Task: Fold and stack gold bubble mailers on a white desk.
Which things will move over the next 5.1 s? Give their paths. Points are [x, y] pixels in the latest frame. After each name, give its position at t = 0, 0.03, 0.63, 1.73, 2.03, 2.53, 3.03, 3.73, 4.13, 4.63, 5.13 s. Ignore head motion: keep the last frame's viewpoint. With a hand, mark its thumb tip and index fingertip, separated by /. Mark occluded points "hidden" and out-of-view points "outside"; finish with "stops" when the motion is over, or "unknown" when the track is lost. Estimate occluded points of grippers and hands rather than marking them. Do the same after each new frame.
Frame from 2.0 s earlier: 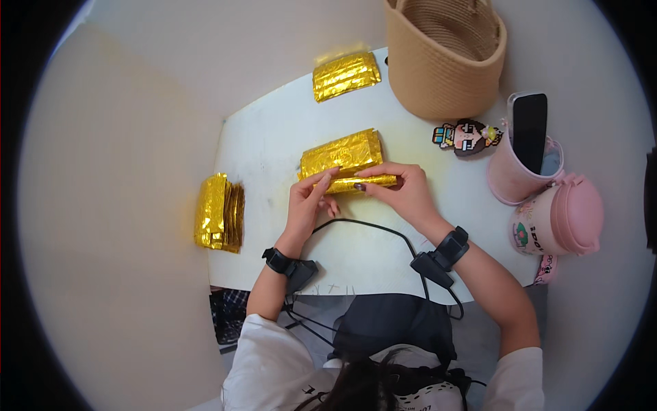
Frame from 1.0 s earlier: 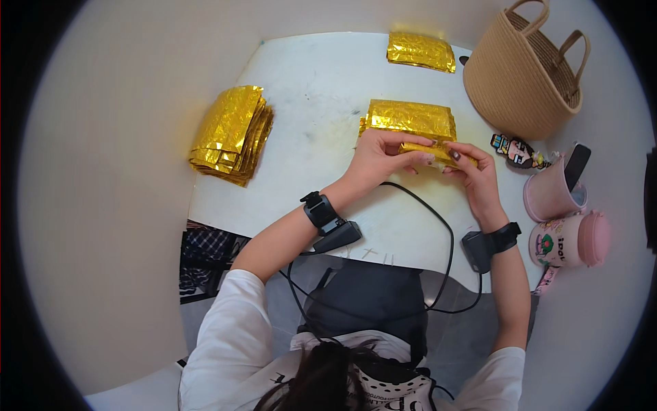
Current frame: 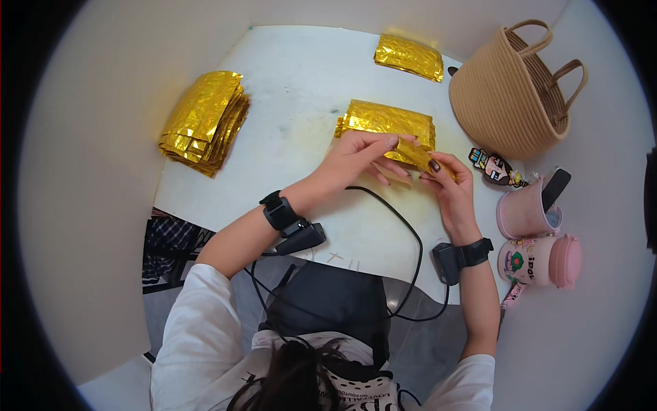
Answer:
narrow folded gold foil strip: [417, 157] [418, 158] [420, 164] [423, 149] [420, 148] [418, 144] [407, 134] [416, 139] stops
left hand: [396, 138]/[415, 143] [395, 138]/[413, 142] [386, 150]/[400, 148] [377, 145]/[374, 138] [376, 145]/[362, 138] [372, 137]/[372, 130] [358, 113]/[364, 119] [374, 135]/[373, 127] stops
right hand: [435, 166]/[430, 155] [435, 166]/[430, 155] [427, 171]/[425, 156] [457, 151]/[469, 149] [453, 153]/[462, 154] [447, 155]/[457, 152] [439, 162]/[442, 154] [441, 156]/[445, 151] [451, 150]/[450, 147] [450, 151]/[449, 157] [450, 151]/[447, 161]

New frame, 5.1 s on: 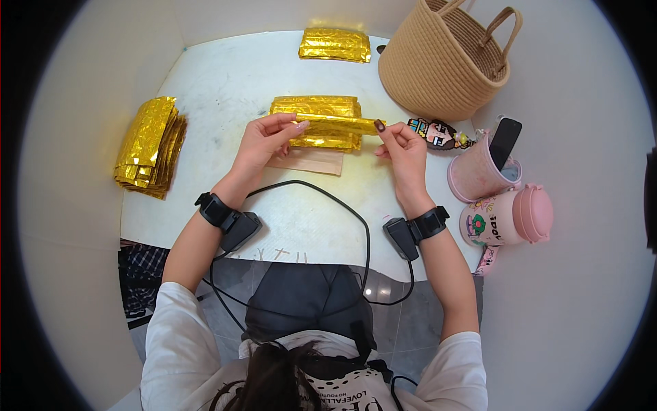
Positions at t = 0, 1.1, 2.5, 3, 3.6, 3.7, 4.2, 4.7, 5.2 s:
narrow folded gold foil strip: [340, 123] [337, 118] [332, 133] [336, 141] [339, 155] [339, 155] [341, 145] stops
left hand: [302, 127]/[301, 122] [296, 120]/[296, 121] [317, 152]/[324, 131] [315, 141]/[323, 131] [325, 159]/[332, 147] [325, 158]/[332, 148] [317, 146]/[324, 136] stops
right hand: [380, 125]/[380, 137] [375, 129]/[374, 129] [378, 127]/[373, 134] [356, 150]/[352, 133] [349, 159]/[343, 152] [349, 159]/[342, 152] [356, 149]/[350, 139] [357, 149]/[351, 141] [355, 153]/[348, 146]

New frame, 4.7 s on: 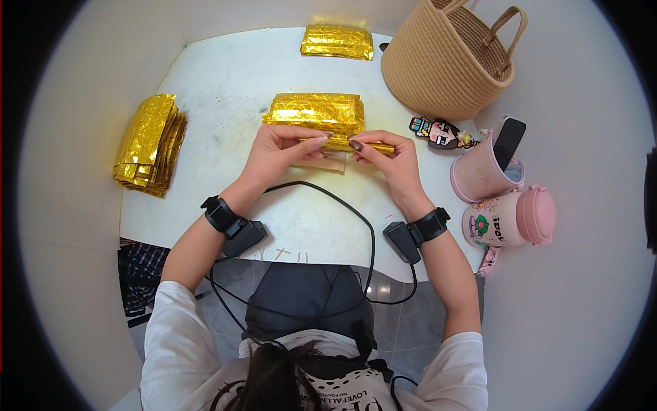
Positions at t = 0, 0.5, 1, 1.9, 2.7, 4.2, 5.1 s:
narrow folded gold foil strip: [345, 144] [345, 148] [342, 137] [345, 131] [344, 125] [346, 132] [349, 129]
left hand: [318, 142]/[325, 134] [320, 145]/[327, 136] [311, 133]/[318, 128] [308, 126]/[315, 122] [298, 119]/[301, 114] [302, 131]/[308, 124] [306, 129]/[312, 122]
right hand: [359, 148]/[353, 140] [357, 151]/[350, 145] [364, 144]/[361, 133] [384, 131]/[382, 125] [386, 126]/[381, 124] [386, 127]/[381, 131] [389, 125]/[385, 128]

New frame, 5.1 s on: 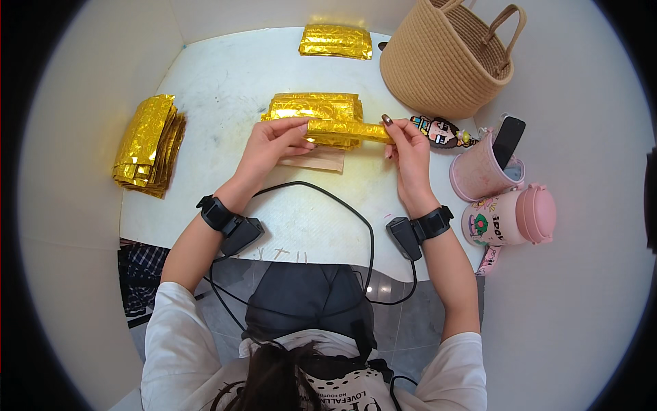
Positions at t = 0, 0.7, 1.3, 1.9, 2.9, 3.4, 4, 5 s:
narrow folded gold foil strip: [349, 128] [336, 113] [288, 79] stops
gold foil sheet with kraft paper back: hidden hidden hidden hidden [322, 121] [335, 119] [357, 114] [376, 109]
left hand: [305, 128]/[312, 121] [296, 118]/[301, 118] [284, 112]/[289, 97] [288, 122]/[298, 110] [290, 125]/[300, 114] [295, 127]/[303, 119] [297, 132]/[310, 117] [298, 133]/[310, 113]
right hand: [389, 125]/[385, 127] [399, 120]/[388, 115] [355, 158]/[354, 121] [360, 151]/[360, 122] [358, 146]/[355, 141] [365, 141]/[370, 140] [384, 128]/[398, 130] [403, 122]/[408, 111]

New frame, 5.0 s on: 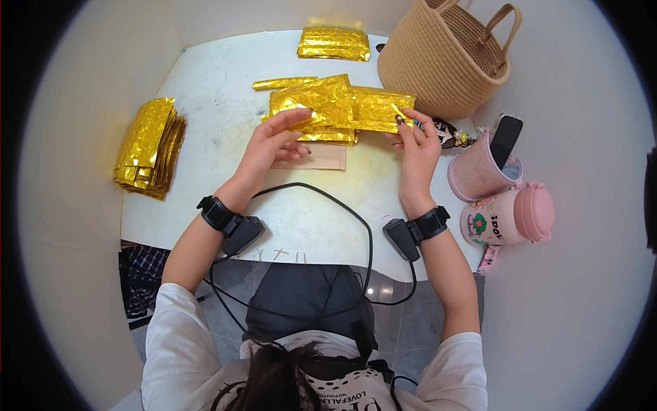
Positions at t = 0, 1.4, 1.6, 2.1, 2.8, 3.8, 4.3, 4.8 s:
gold foil sheet with kraft paper back: [373, 110] [339, 132] [338, 135] [330, 144] [327, 149] [324, 136] [312, 135] [324, 130]
left hand: [296, 135]/[308, 115] [297, 122]/[302, 118] [297, 121]/[302, 118] [275, 106]/[298, 111] [301, 124]/[306, 119] [292, 126]/[302, 122] [292, 121]/[297, 112] [302, 129]/[305, 114]
right hand: [400, 122]/[404, 112] [388, 124]/[392, 122] [380, 126]/[380, 119] [377, 138]/[362, 127] [376, 136]/[360, 129] [364, 137]/[356, 116] [342, 173]/[336, 150] [356, 144]/[353, 142]

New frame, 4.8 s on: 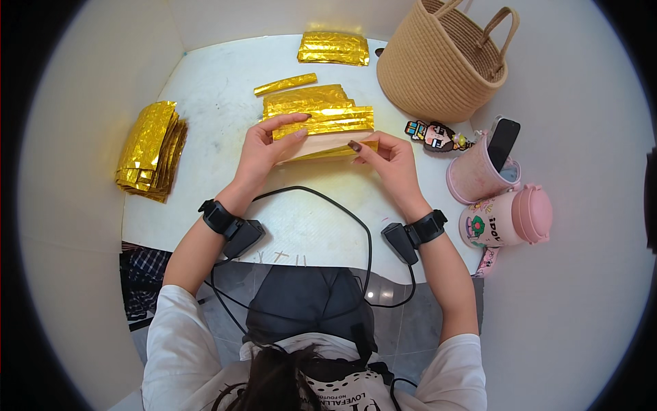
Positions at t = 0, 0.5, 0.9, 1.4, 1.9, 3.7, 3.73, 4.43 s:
gold foil sheet with kraft paper back: [324, 135] [330, 137] [331, 135] [337, 138] [335, 135] [339, 143] [340, 143] [326, 131]
left hand: [302, 133]/[306, 118] [304, 132]/[312, 122] [313, 148]/[317, 121] [318, 154]/[322, 132] [316, 153]/[320, 129] [327, 179]/[337, 140] [327, 179]/[336, 140] [321, 165]/[325, 128]
right hand: [356, 148]/[353, 147] [363, 143]/[363, 137] [373, 134]/[371, 128] [385, 128]/[391, 123] [371, 134]/[372, 106] [425, 123]/[396, 165] [425, 123]/[396, 165] [417, 121]/[376, 111]

